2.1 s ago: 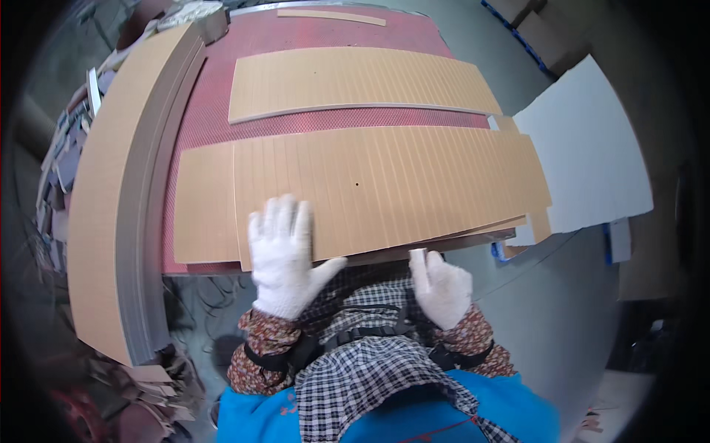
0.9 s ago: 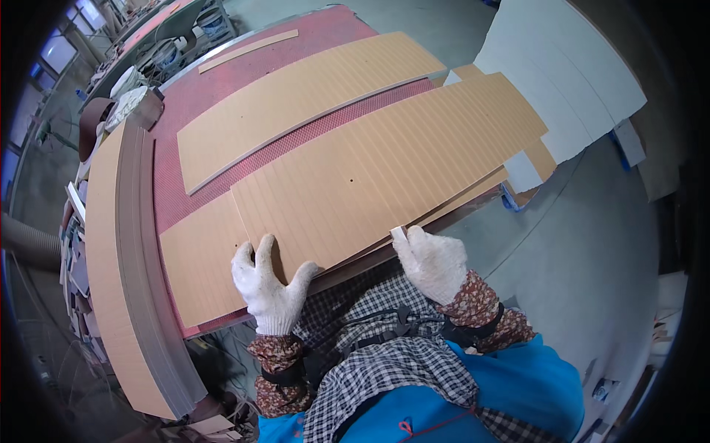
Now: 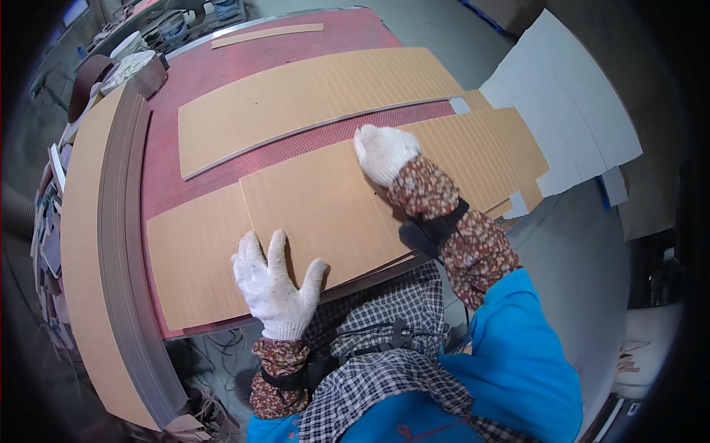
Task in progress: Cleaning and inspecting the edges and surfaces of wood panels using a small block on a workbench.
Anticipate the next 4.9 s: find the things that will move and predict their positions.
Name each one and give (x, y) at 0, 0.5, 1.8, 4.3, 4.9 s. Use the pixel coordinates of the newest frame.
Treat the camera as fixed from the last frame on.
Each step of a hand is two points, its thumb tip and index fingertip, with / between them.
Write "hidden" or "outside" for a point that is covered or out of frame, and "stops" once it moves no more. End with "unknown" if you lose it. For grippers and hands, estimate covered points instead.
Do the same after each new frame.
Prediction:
small white sanding block: (358, 135) (377, 162) (346, 132) (393, 249) (385, 259)
right hand: (363, 141)/(372, 146) (375, 165)/(386, 175) (351, 136)/(360, 143) (389, 253)/(402, 260) (381, 263)/(397, 269)

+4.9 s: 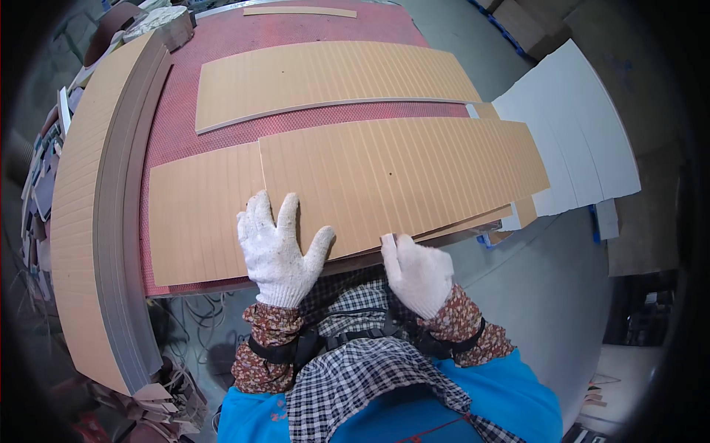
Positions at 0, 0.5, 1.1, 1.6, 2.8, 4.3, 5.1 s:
small white sanding block: (388, 241) (350, 118) (375, 192) (380, 251) (353, 141) (329, 108) (368, 252)
right hand: (385, 245)/(398, 253) (355, 125)/(360, 131) (372, 196)/(386, 208) (379, 260)/(385, 255) (353, 151)/(360, 159) (333, 119)/(338, 125) (364, 260)/(377, 265)

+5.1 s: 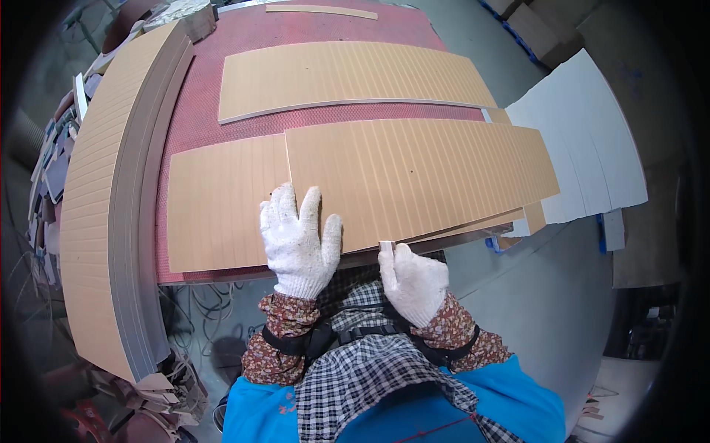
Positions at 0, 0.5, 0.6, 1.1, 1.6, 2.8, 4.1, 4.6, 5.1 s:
small white sanding block: (386, 247) (371, 235) (365, 209) (365, 213) (365, 218) (419, 234) (379, 111) (417, 230) (410, 243)
grooved tan wood panel: (425, 175) (423, 174) (424, 174) (430, 172) (425, 173) (468, 172) stops
left hand: (330, 220)/(311, 191) (315, 218)/(301, 190) (316, 218)/(302, 190) (315, 219)/(304, 191) (317, 219)/(302, 191) (379, 249)/(367, 206) stops
right hand: (381, 255)/(394, 260) (369, 240)/(382, 249) (363, 213)/(377, 225) (341, 119)/(343, 122) (362, 222)/(377, 234) (419, 244)/(421, 238) (383, 124)/(385, 127) (415, 233)/(425, 246) (407, 251)/(417, 255)

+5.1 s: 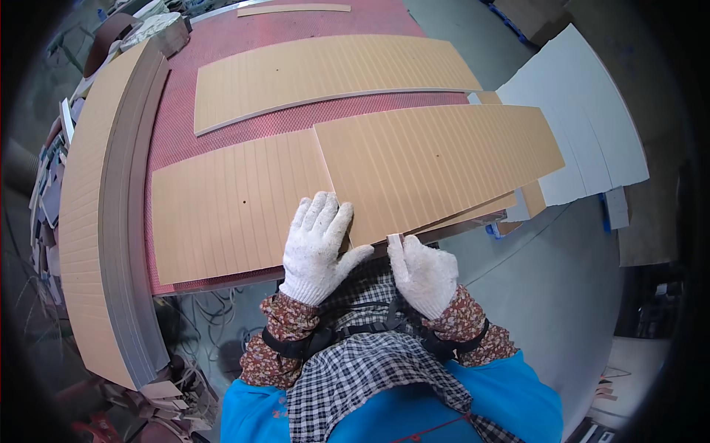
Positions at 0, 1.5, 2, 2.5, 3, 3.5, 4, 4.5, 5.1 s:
small white sanding block: (394, 240) (396, 240) (387, 245) (351, 133) (348, 126) (384, 260) (376, 246) (340, 127) (344, 152)
right hand: (391, 249)/(403, 252) (391, 244)/(407, 257) (382, 252)/(396, 256) (354, 141)/(362, 146) (350, 136)/(358, 140) (384, 260)/(399, 267) (372, 253)/(388, 258) (339, 136)/(352, 143) (343, 155)/(356, 167)

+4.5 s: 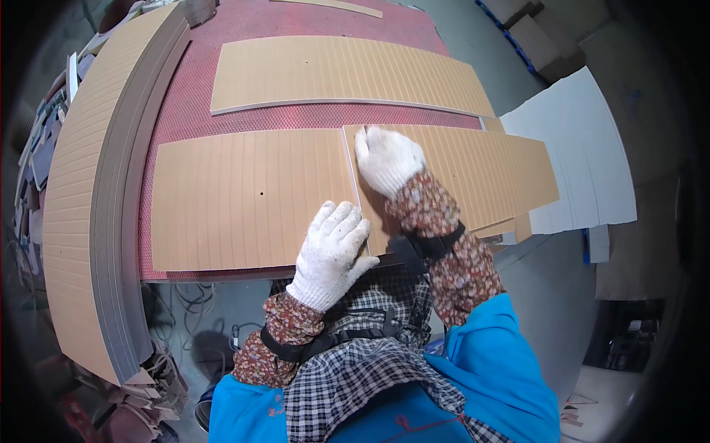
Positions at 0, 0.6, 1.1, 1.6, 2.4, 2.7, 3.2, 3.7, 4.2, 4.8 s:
small white sanding block: (362, 133) (364, 158) (418, 253) (508, 206) (516, 199) (500, 163) (426, 103) (431, 119) stops
grooved tan wood panel: (460, 179) (462, 180) (474, 188) (465, 183) (456, 175) (433, 137) (374, 80) (372, 86) stops
left hand: (372, 263)/(367, 224) (370, 260)/(365, 220) (366, 253)/(362, 217) (365, 247)/(355, 224) (362, 198)/(339, 195) (309, 154)/(298, 160) (219, 101)/(205, 108) (229, 144)/(213, 104) (214, 138)/(205, 100) (207, 139)/(199, 97)
right hand: (360, 141)/(370, 150) (364, 161)/(372, 174) (416, 266)/(417, 256) (514, 201)/(502, 208) (522, 193)/(510, 194) (507, 155)/(495, 160) (434, 95)/(421, 102) (434, 117)/(431, 123) (436, 106)/(430, 121) (435, 107)/(428, 122)

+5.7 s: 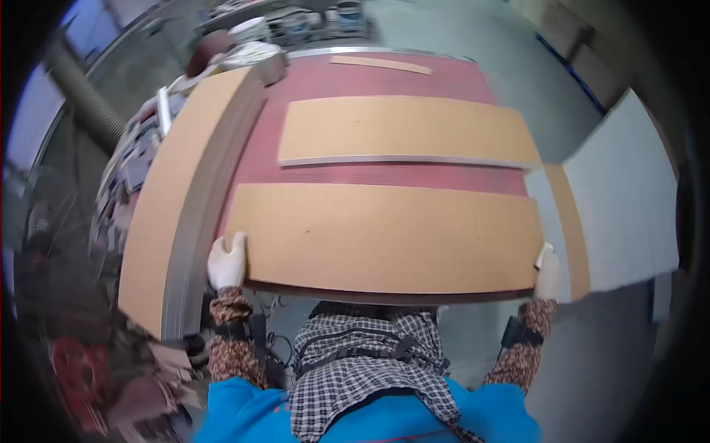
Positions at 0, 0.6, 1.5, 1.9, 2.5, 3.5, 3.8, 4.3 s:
small white sanding block: (544, 255) (539, 261) (535, 286) (530, 224) (531, 224) (530, 262) (521, 200) (526, 230)
grooved tan wood panel: (388, 238) (398, 242) (412, 242) stops
left hand: (241, 234)/(226, 237) (231, 234)/(214, 237) (295, 236)/(269, 220) stops
right hand: (547, 250)/(537, 253) (541, 256)/(539, 260) (536, 284)/(537, 299) (530, 222)/(533, 234) (530, 223)/(533, 233) (531, 260)/(533, 274) (523, 197)/(525, 210) (525, 229)/(529, 241)

